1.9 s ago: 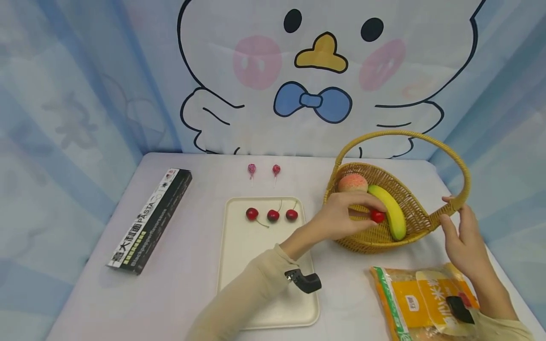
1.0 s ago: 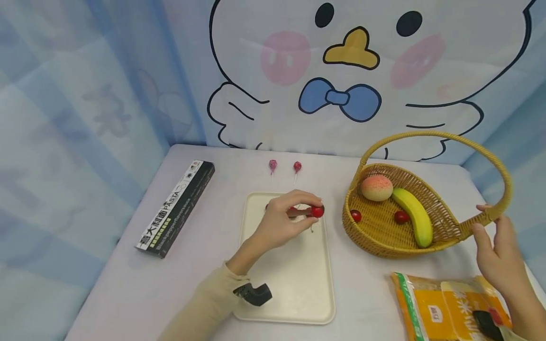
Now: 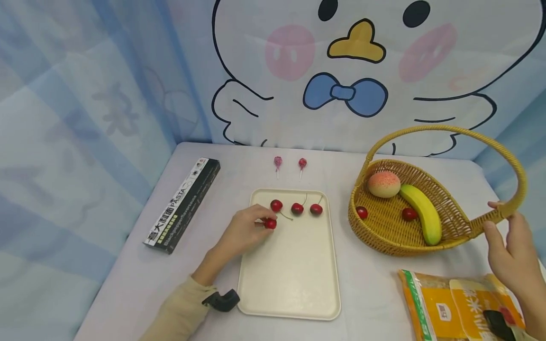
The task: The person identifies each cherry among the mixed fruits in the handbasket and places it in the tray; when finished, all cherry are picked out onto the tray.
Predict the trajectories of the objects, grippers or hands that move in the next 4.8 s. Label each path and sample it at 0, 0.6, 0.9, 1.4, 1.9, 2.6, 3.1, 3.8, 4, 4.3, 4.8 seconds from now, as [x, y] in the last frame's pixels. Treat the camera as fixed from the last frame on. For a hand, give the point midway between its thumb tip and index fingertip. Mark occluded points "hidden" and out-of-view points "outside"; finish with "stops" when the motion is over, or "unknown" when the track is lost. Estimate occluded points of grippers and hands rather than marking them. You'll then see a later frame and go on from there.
red cherry: [361, 212] [361, 212] [361, 212] [361, 212] [361, 212] hidden hidden [382, 213] [377, 217] [369, 222] [335, 221]
left hand: [276, 225] [283, 222] [313, 212] [387, 211] [413, 196] [402, 216] [396, 218] [391, 219] [387, 222] [378, 229] [345, 226]

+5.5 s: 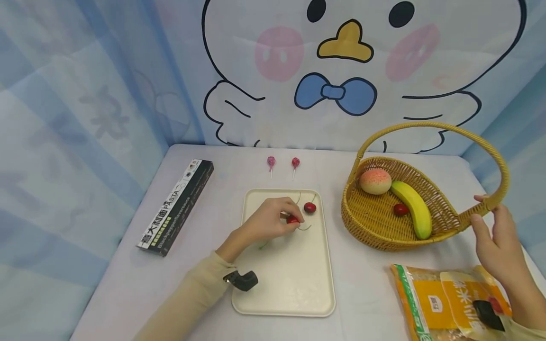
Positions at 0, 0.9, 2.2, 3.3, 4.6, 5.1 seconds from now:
red cherry: [400, 209] [400, 209] [400, 209] hidden [403, 205] [379, 193]
left hand: [301, 224] [303, 233] [410, 207] [406, 214] [410, 207] [387, 196]

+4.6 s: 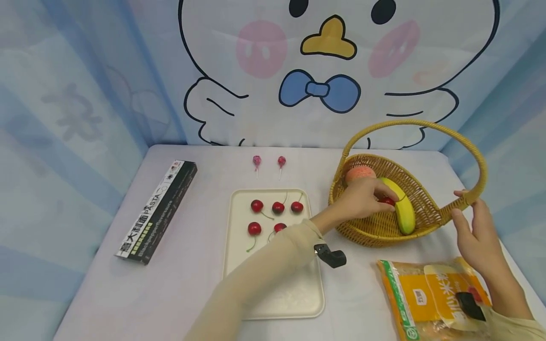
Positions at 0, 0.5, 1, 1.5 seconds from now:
red cherry: [388, 202] [365, 191] [330, 196] [306, 210]
left hand: [395, 204] [373, 194] [339, 198] [315, 211]

